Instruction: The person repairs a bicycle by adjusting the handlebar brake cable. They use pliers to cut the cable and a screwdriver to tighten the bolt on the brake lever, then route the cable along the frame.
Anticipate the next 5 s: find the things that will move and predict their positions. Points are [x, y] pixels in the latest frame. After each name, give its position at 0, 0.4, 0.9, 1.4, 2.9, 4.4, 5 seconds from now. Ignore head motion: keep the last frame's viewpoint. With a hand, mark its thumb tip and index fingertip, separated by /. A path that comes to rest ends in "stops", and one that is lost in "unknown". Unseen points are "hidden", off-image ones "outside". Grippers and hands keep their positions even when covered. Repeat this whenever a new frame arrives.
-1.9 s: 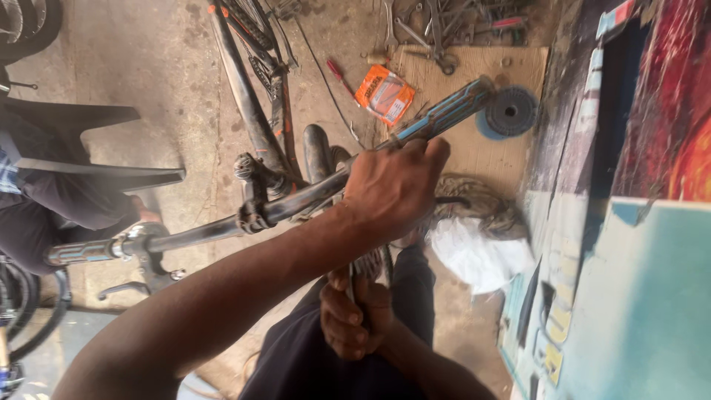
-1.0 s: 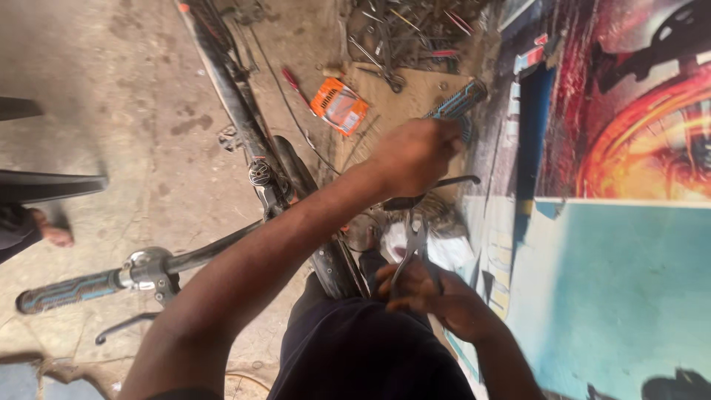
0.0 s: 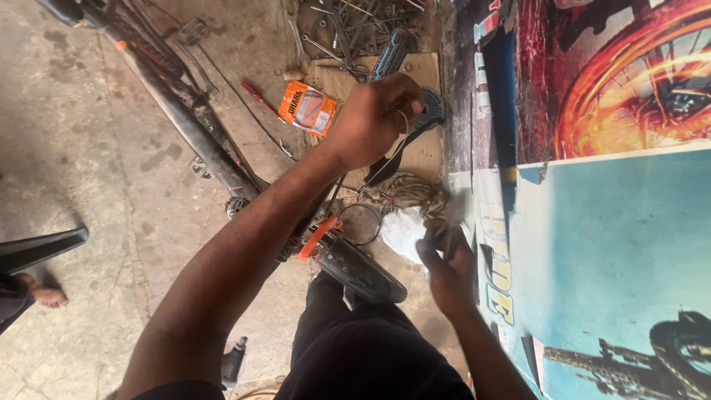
metal pliers: [440, 236] [400, 185] [412, 210] [407, 230] [384, 247] [384, 238] [395, 250]
black and orange bicycle: [244, 217] [253, 194] [245, 153] [245, 153] [224, 181] [233, 184] [251, 192]
thin brake cable: [400, 117] [331, 138] [330, 132] [328, 138] [330, 182] [333, 194] [353, 189]
left hand: [408, 105]/[413, 103] [344, 91]/[349, 92] [346, 155]/[349, 154] [336, 139]/[336, 158] [366, 130]/[376, 154] [426, 158]/[405, 172] [380, 218]/[404, 174]
right hand: [419, 242]/[424, 239] [385, 218]/[383, 195] [395, 232]/[414, 202] [393, 251]/[415, 220] [369, 275]/[393, 244] [390, 268]/[399, 234] [384, 266]/[390, 255]

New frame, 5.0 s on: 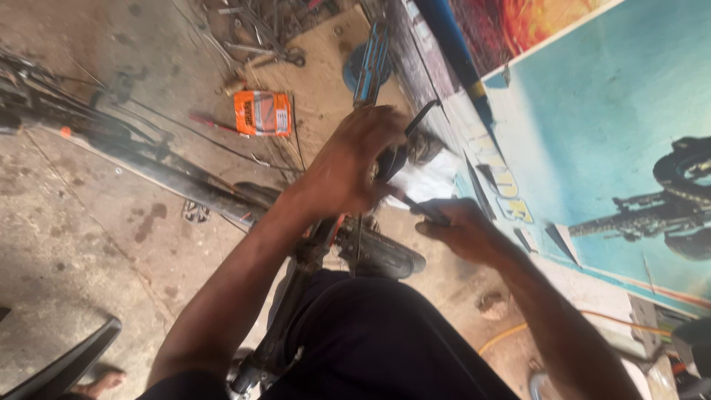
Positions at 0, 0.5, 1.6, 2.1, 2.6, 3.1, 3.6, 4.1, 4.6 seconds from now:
metal pliers: [422, 210] [410, 211] [394, 222] [401, 226] [424, 220] [369, 168] [362, 191] [402, 173] [405, 171]
black and orange bicycle: [278, 228] [274, 232] [266, 233] [266, 234] [254, 232] stops
thin brake cable: [363, 176] [372, 166] [363, 164] [360, 189] [368, 169] [368, 169] [335, 202] [327, 171] [329, 167]
left hand: [399, 189]/[403, 138] [394, 215]/[369, 134] [397, 216]/[355, 137] [389, 230]/[368, 146] [357, 248]/[366, 220] [356, 253]/[348, 238] [317, 173]/[312, 163] [320, 163]/[318, 168] [333, 162]/[315, 155]
right hand: [420, 229]/[419, 217] [415, 239]/[413, 218] [400, 255]/[380, 247] [400, 242]/[406, 218] [418, 245]/[417, 228] [350, 208]/[355, 199] [347, 213]/[346, 202] [391, 195]/[389, 187] [392, 198]/[390, 191]

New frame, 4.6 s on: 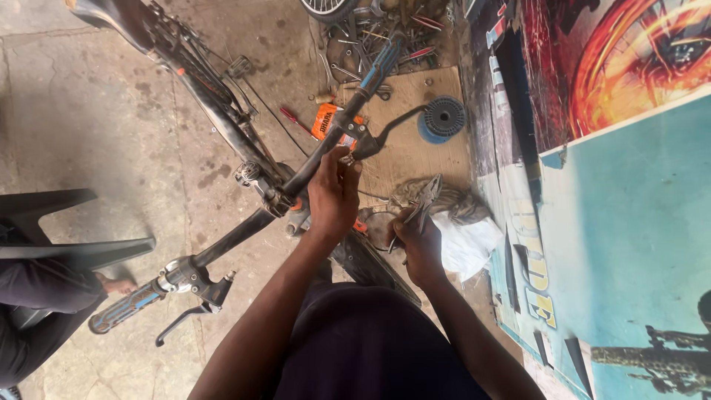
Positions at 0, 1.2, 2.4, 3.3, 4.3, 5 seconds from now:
metal pliers: [420, 209] [434, 190] [295, 87] [391, 55] [348, 68] [347, 67]
black and orange bicycle: [267, 191] [267, 191] [266, 195] [245, 191] [267, 215] [265, 214]
left hand: [358, 168]/[347, 156] [346, 158]/[347, 169] [345, 155]/[343, 154] [347, 151]/[349, 157] [339, 158]/[340, 163] [343, 160]/[340, 165]
right hand: [398, 227]/[399, 221] [407, 214]/[408, 212] [317, 108]/[318, 85] [357, 77]/[361, 76] [340, 105]/[345, 94] [341, 103]/[347, 97]

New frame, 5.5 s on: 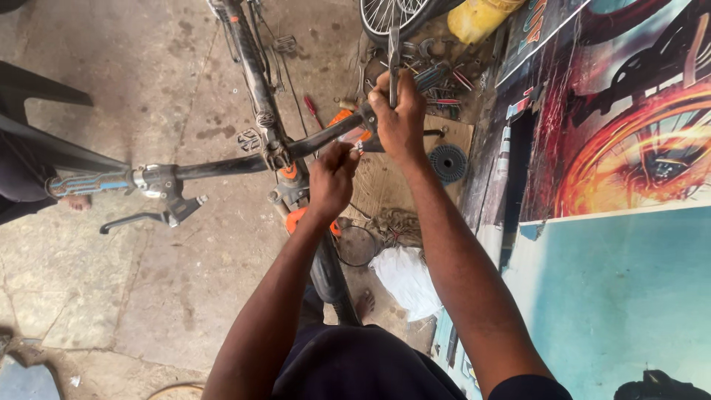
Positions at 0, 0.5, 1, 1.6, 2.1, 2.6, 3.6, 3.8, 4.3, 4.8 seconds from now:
metal pliers: [393, 64] [392, 64] [396, 69] [393, 67] [393, 67] [390, 73] [482, 127] [485, 121] [443, 108] [401, 177]
thin brake cable: [355, 149] [358, 148] [351, 146] [347, 147] [350, 174] [354, 160] [371, 169] [367, 169] [352, 198] [352, 198]
left hand: [354, 149]/[352, 150] [359, 152]/[349, 142] [346, 143]/[345, 146] [346, 143]/[354, 151] [347, 175]/[350, 181] [349, 155]/[354, 155] [375, 167]/[377, 166] [368, 173]/[360, 167] [390, 126]/[384, 96] [411, 131]/[392, 106]
right hand: [373, 89]/[379, 84] [373, 93]/[381, 86] [374, 96]/[379, 88] [373, 97]/[378, 87] [372, 98]/[379, 92] [372, 100]/[379, 90] [443, 124]/[456, 119] [447, 127]/[457, 130] [426, 100]/[430, 104] [401, 157]/[395, 157]

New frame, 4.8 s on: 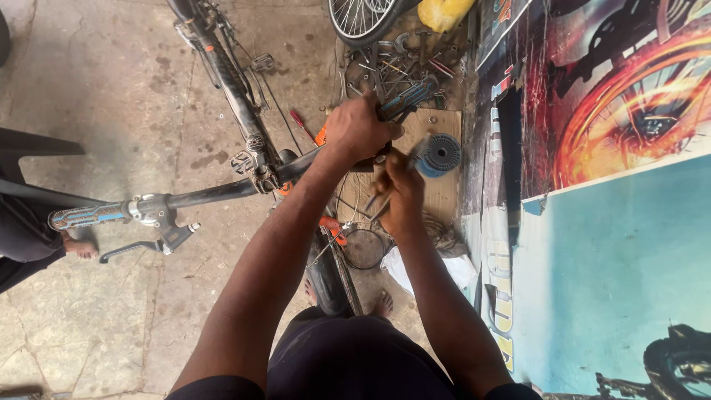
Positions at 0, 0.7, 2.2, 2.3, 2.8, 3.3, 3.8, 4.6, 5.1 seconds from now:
metal pliers: [396, 180] [393, 176] [392, 198] [395, 200] [389, 192] [392, 188] [388, 188] [400, 178] [403, 188]
thin brake cable: [353, 217] [353, 217] [353, 217] [353, 217] [353, 217] [358, 182] [357, 169] [344, 167] [358, 173]
left hand: [398, 133]/[375, 112] [395, 128]/[373, 114] [403, 128]/[381, 115] [403, 128]/[381, 115] [392, 123]/[373, 98] [357, 177]/[361, 177] [360, 170]/[355, 175] [349, 170]/[351, 171] [355, 154]/[362, 154]
right hand: [392, 160]/[387, 161] [384, 159]/[386, 161] [415, 161]/[393, 169] [416, 162]/[389, 164] [395, 156]/[384, 166] [397, 154]/[385, 163] [396, 153]/[385, 164] [394, 152]/[398, 163] [397, 170]/[395, 171]

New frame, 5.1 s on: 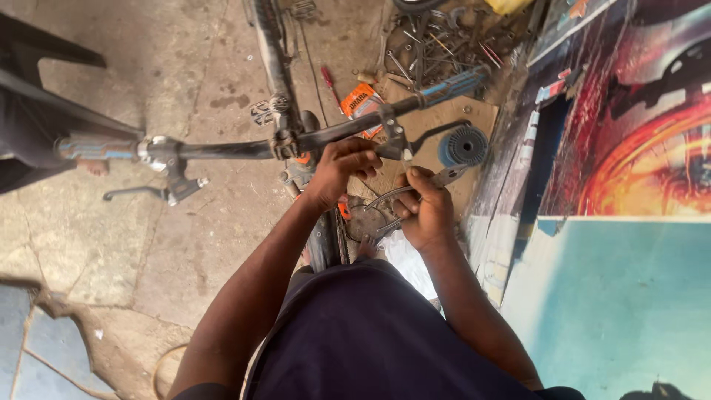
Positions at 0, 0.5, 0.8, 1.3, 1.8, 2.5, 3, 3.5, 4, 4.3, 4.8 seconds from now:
metal pliers: [417, 194] [419, 185] [415, 182] [431, 178] [420, 168] [427, 165] [429, 171] [397, 182] [414, 191] [435, 170] [473, 128]
black and orange bicycle: [287, 136] [280, 139] [274, 141] [278, 133] [272, 135] [268, 135] [268, 134] [265, 133] [266, 139] [265, 133] [284, 139]
thin brake cable: [372, 169] [358, 182] [353, 186] hidden hidden hidden hidden hidden [353, 181] [348, 171] [357, 168]
left hand: [373, 149]/[380, 149] [391, 145]/[384, 160] [394, 148]/[389, 160] [426, 122]/[418, 86] [423, 114]/[408, 87] [422, 115]/[406, 84] [424, 119]/[408, 86] [424, 122]/[408, 89] [428, 102]/[404, 91] [349, 163]/[342, 156] [339, 175]/[346, 175]
right hand: [414, 175]/[411, 175] [400, 175]/[398, 181] [398, 169]/[398, 181] [409, 161]/[407, 170] [409, 157]/[409, 157] [408, 162]/[408, 174] [396, 166]/[402, 167] [405, 163]/[400, 167] [418, 171]/[411, 163] [414, 165]/[418, 137] [442, 123]/[453, 101]

